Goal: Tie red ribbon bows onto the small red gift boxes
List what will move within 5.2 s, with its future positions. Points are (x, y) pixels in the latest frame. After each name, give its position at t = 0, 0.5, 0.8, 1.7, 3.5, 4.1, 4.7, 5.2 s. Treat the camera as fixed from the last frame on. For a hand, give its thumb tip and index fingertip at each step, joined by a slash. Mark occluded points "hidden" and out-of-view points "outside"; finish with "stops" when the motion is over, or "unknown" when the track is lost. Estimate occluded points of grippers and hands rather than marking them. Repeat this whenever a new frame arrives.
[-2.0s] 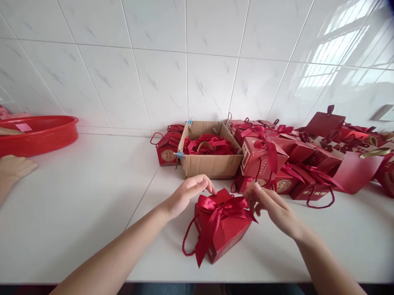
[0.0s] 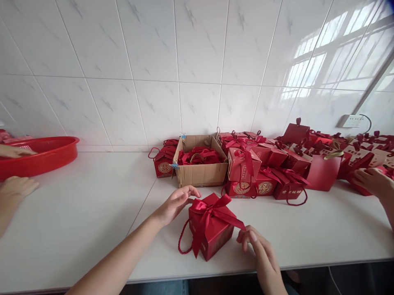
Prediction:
red gift box with tied bow: (212, 227) (212, 227) (212, 224) hidden (269, 166) stops
red gift box with cord handles: (164, 163) (164, 163) (164, 163) (164, 163) (165, 161) (162, 165) (159, 165) (143, 161)
left hand: (189, 190)/(198, 197) (190, 185)/(197, 199) (188, 184)/(196, 197) (189, 185)/(197, 195) (170, 174)/(150, 160) (148, 163)/(151, 163) (153, 166)/(146, 164) (136, 163)/(141, 164)
right hand: (250, 234)/(248, 256) (228, 247)/(239, 222) (204, 251)/(231, 218) unknown

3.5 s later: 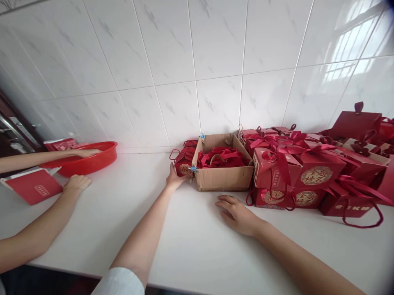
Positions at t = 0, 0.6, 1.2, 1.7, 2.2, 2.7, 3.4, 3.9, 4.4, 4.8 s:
red gift box with cord handles: (184, 163) (183, 167) (179, 168) (163, 164) (170, 188) (175, 213) (175, 213) (190, 225) (212, 224) (216, 210)
left hand: (190, 175)/(172, 161) (170, 164)/(173, 164) (174, 167)/(168, 165) (160, 165)/(164, 165) (153, 166)/(168, 163) (157, 169)/(166, 167) (159, 168)/(167, 167) (160, 168)/(168, 167) (180, 185)/(180, 180) (209, 213)/(210, 187)
right hand: (225, 214)/(216, 207) (225, 215)/(216, 207) (225, 216)/(216, 207) (224, 216)/(216, 206) (225, 216)/(216, 207) (215, 226)/(212, 193) (206, 239)/(198, 205) (219, 216)/(215, 230) (259, 179)/(254, 189) (256, 177)/(254, 188)

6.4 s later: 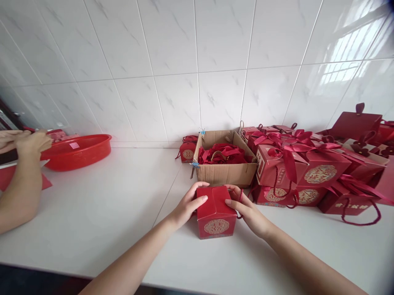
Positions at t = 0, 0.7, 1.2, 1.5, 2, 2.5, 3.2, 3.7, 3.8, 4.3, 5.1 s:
red gift box with cord handles: (215, 212) (216, 214) (226, 216) (225, 216) (227, 216) (225, 208) (218, 210) (217, 204) (217, 205) (221, 212) (219, 216)
left hand: (208, 195)/(209, 187) (188, 183)/(197, 193) (183, 192)/(188, 198) (198, 207)/(210, 188) (200, 216)/(211, 218) (195, 200)/(208, 188) (206, 218)/(212, 190) (211, 233)/(207, 181) (212, 233)/(208, 182) (218, 246)/(207, 184) (210, 201)/(207, 181)
right hand: (227, 198)/(223, 189) (225, 219)/(223, 181) (236, 200)/(227, 180) (236, 203)/(226, 180) (241, 200)/(231, 179) (243, 207)/(237, 178) (239, 242)/(237, 191) (238, 214)/(226, 186) (236, 207)/(227, 186) (234, 216)/(229, 186) (226, 210)/(223, 195)

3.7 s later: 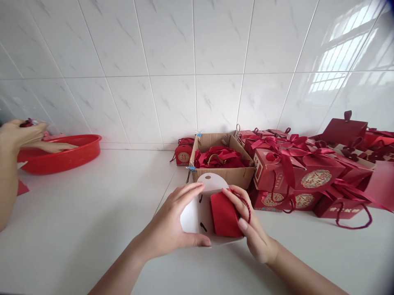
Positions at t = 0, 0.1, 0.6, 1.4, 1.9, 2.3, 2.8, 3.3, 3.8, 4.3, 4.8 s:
red gift box with cord handles: (217, 213) (216, 214) (221, 221) (216, 224) (217, 226) (216, 215) (216, 215) (217, 204) (224, 212) stops
red satin ribbon strip: hidden hidden hidden hidden hidden hidden hidden hidden hidden (229, 150) (242, 130)
left hand: (209, 244)/(205, 186) (210, 245)/(206, 187) (217, 260)/(206, 191) (207, 208)/(204, 186) (200, 206)/(201, 196) (213, 214)/(210, 194) (225, 153)/(217, 163) (221, 162)/(225, 164) (224, 160)/(228, 168) (218, 154)/(229, 153) (235, 145)/(247, 138)
right hand: (239, 223)/(225, 192) (235, 214)/(226, 192) (233, 224)/(228, 192) (225, 218)/(222, 201) (228, 207)/(224, 200) (236, 194)/(239, 193) (229, 225)/(233, 196) (217, 215)/(217, 203) (250, 200)/(237, 190) (267, 145)/(261, 152) (268, 132)/(244, 130)

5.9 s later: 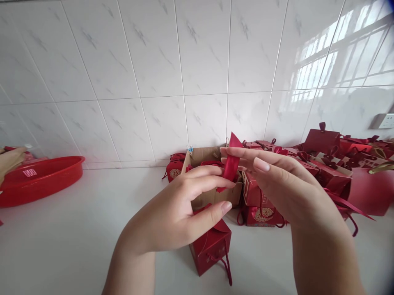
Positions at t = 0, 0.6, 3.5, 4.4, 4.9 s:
red gift box with cord handles: (211, 246) (211, 246) (209, 238) stops
red satin ribbon strip: (231, 164) (253, 183) (276, 247) (242, 232) (241, 231)
left hand: (227, 205)/(236, 185) (244, 279)/(266, 248) (201, 215)/(204, 216) (207, 216)/(208, 215) (214, 217)/(209, 220)
right hand: (249, 160)/(229, 151) (281, 139)/(257, 139) (242, 201)/(230, 203) (227, 214)/(224, 216) (227, 216)/(228, 218)

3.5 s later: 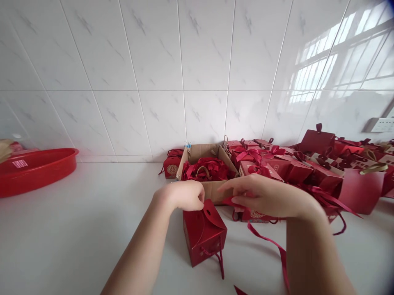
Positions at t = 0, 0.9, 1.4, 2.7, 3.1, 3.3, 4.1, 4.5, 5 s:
red satin ribbon strip: (271, 242) (237, 227) (237, 226) (231, 222) (227, 206) (226, 220) (227, 226) (226, 223) (220, 214)
left hand: (198, 210)/(200, 211) (204, 211)/(204, 210) (211, 213)/(205, 216) (207, 211)/(192, 207) (203, 218)/(197, 212) (197, 205)/(190, 210) (195, 203)/(193, 207) (199, 190)/(198, 194) (171, 143)/(178, 144)
right hand: (240, 197)/(228, 199) (223, 210)/(221, 211) (223, 212)/(225, 214) (229, 176)/(229, 183) (287, 139)/(279, 145) (242, 156)/(242, 169) (207, 201)/(214, 207) (213, 197)/(216, 203) (224, 220)/(222, 209)

